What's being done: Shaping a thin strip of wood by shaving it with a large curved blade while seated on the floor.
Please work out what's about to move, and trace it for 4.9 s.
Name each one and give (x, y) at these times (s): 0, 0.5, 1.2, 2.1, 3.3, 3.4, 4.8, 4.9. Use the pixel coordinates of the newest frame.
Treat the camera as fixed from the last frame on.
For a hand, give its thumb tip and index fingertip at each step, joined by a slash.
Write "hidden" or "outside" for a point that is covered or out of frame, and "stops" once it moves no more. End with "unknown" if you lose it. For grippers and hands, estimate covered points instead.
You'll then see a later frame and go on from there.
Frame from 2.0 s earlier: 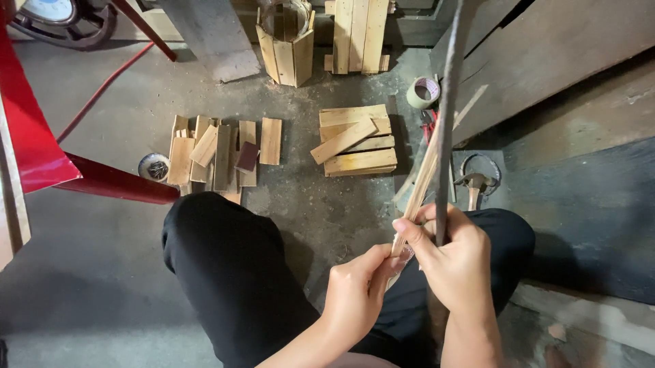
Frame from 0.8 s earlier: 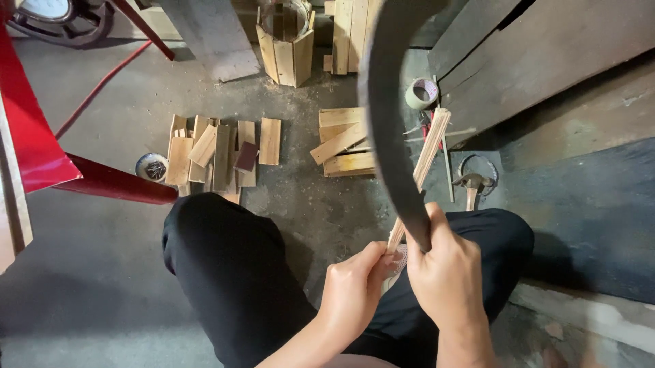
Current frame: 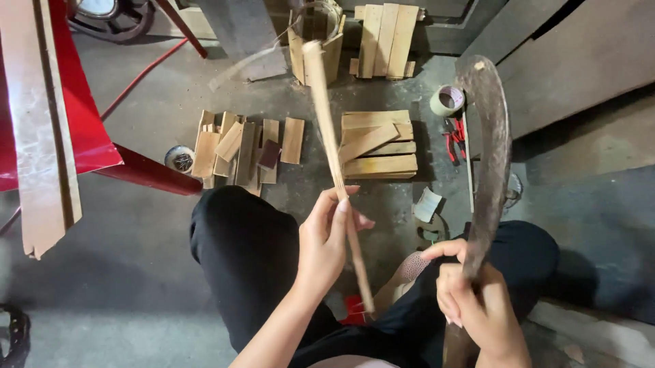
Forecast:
large curved sickle blade with wooden handle: (491, 184) (466, 208) (499, 192) (441, 217) (529, 183) (519, 183) (344, 221) (345, 214)
thin pale wood strip: (338, 182) (361, 229) (209, 239) (405, 248) (431, 263) (424, 266) (328, 275) (333, 270)
left hand: (345, 203)/(354, 189) (327, 270)/(337, 265) (260, 257)/(272, 252) (338, 292)/(353, 278) (350, 345)/(353, 311) (352, 356)/(359, 319) (317, 283)/(314, 262) (330, 293)/(320, 251)
right hand: (446, 269)/(428, 255) (483, 313)/(429, 252) (495, 288)/(466, 222) (457, 264)/(415, 240) (535, 230)/(490, 192) (527, 226)/(484, 188) (345, 276)/(344, 289) (348, 268)/(345, 288)

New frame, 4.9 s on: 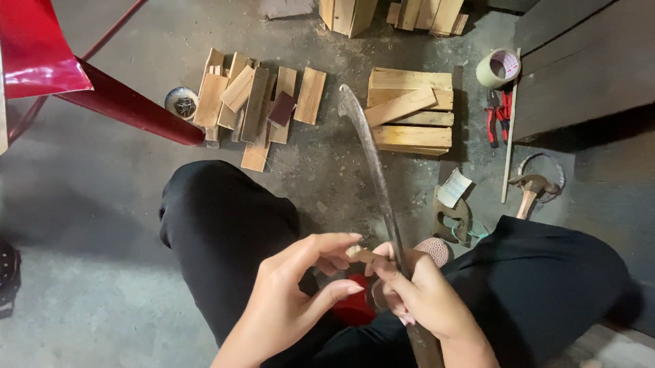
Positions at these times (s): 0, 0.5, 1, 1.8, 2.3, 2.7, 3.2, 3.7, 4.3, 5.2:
large curved sickle blade with wooden handle: (382, 194) (380, 194) (444, 169) outside (385, 215) (334, 229) (323, 245) (306, 247) (332, 226) (422, 198)
thin pale wood strip: (360, 256) (363, 264) (415, 252) (433, 126) (385, 238) (378, 239) (374, 252) (361, 255) (368, 239) (349, 262)
left hand: (360, 289)/(355, 239) (362, 277)/(371, 256) (370, 255)/(369, 227) (383, 191)/(399, 157) (357, 278)/(372, 255) (355, 274)/(366, 263) (349, 283)/(364, 265) (332, 293)/(347, 282) (325, 289)/(341, 275) (319, 291)/(336, 277)
right hand: (378, 257)/(371, 277) (377, 265)/(374, 288) (422, 253)/(411, 269) outside/(595, 226) (419, 299)/(399, 278) (368, 296)/(377, 275) (363, 301)/(373, 286) (350, 306)/(365, 280) (366, 283)/(383, 273) (426, 258)/(426, 253)

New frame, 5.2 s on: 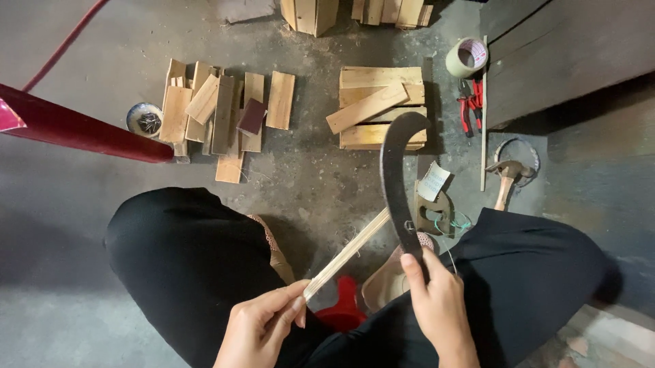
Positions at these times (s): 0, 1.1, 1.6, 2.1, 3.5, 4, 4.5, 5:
large curved sickle blade with wooden handle: (397, 199) (310, 252) (304, 254) (335, 233) (482, 218) (316, 255) (310, 261) (469, 218)
thin pale wood strip: (327, 273) (352, 259) (350, 261) (366, 248) (336, 277) (359, 256) (358, 264) (318, 262)
left hand: (298, 307)/(315, 290) (320, 299)/(337, 287) (327, 297)/(340, 276) (324, 295)/(338, 281) (291, 313)/(312, 293) (326, 290)/(338, 290) (326, 299)/(335, 302) (292, 290)/(308, 277)
right hand: (405, 260)/(406, 254) (356, 314)/(363, 306) (352, 320)/(364, 303) (368, 303)/(380, 293) (473, 287)/(483, 300) (378, 322)/(390, 295) (370, 321)/(389, 296) (467, 272)/(468, 287)

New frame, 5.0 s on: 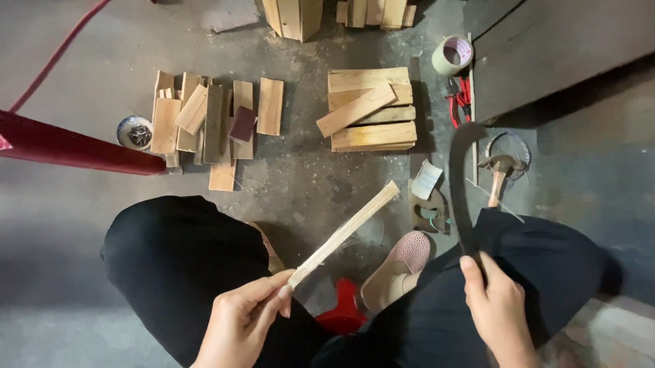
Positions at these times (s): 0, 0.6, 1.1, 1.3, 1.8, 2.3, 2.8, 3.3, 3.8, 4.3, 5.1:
large curved sickle blade with wooden handle: (462, 210) (298, 269) (503, 200) (353, 244) (300, 268) (467, 220) (308, 265) (348, 242) (361, 231) (453, 214) (298, 257)
thin pale wood strip: (312, 263) (341, 260) (323, 259) (332, 266) (352, 270) (327, 263) (354, 267) (342, 273) (352, 268) (338, 259) (346, 255)
left hand: (288, 292)/(303, 279) (305, 301)/(312, 312) (297, 294)/(314, 283) (315, 287)/(331, 271) (316, 308)/(323, 316) (302, 299)/(317, 281) (316, 305)/(320, 321) (318, 299)/(333, 290) (318, 300)/(331, 288) (313, 295)/(326, 277) (320, 315)/(336, 261)
right hand: (462, 263)/(464, 279) (366, 327)/(385, 302) (500, 261)/(489, 269) (414, 315)/(418, 294) (371, 324)/(391, 301) (483, 282)/(485, 269) (376, 324)/(395, 295) (390, 315)/(411, 282) (406, 299)/(425, 281) (461, 282)/(463, 269) (362, 319)/(382, 303)

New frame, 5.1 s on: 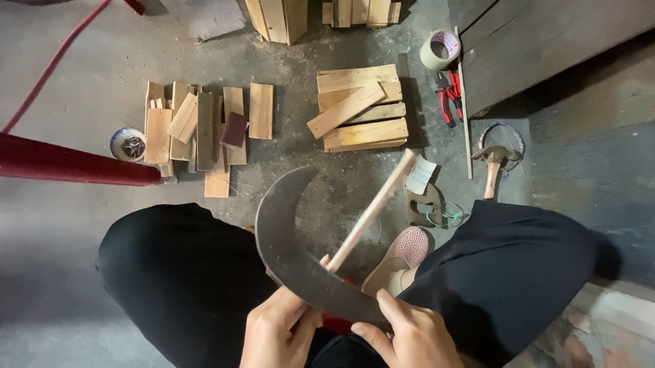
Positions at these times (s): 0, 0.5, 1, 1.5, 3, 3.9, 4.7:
large curved sickle blade with wooden handle: (292, 266) (303, 262) (283, 277) (432, 197) (429, 233) (508, 183) (297, 267)
thin pale wood strip: (338, 261) (345, 258) (346, 273) (341, 273) (341, 272) (321, 272) (354, 270)
left hand: (315, 322)/(328, 268) (316, 307)/(323, 295) (321, 318)/(329, 285) (311, 320)/(322, 302) (309, 313)/(322, 301) (292, 317)/(301, 301) (328, 312)/(339, 313)
right hand: (359, 324)/(378, 307) (366, 320)/(385, 295) (354, 334)/(373, 324) (432, 276)/(447, 272) (458, 292)/(459, 275) (487, 247)/(490, 259) (369, 329)/(384, 297)

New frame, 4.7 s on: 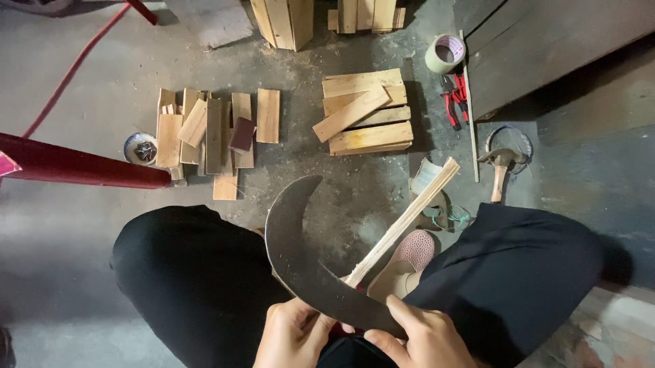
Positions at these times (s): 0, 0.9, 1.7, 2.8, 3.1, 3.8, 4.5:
large curved sickle blade with wooden handle: (302, 271) (303, 268) (288, 288) (289, 280) (287, 283) (286, 288) (281, 292)
thin pale wood strip: (358, 274) (358, 273) (350, 287) (350, 286) (349, 289) (350, 294) (349, 298)
left hand: (333, 316)/(344, 317) (333, 315)/(348, 293) (338, 319)/(352, 302) (324, 336)/(343, 330) (338, 345)/(350, 298) (330, 343)/(342, 307) (321, 347)/(337, 318)
right hand: (374, 333)/(389, 302) (374, 328)/(391, 311) (367, 345)/(383, 324) (369, 342)/(384, 311) (369, 344)/(383, 321) (365, 347)/(383, 325) (364, 349)/(381, 326)

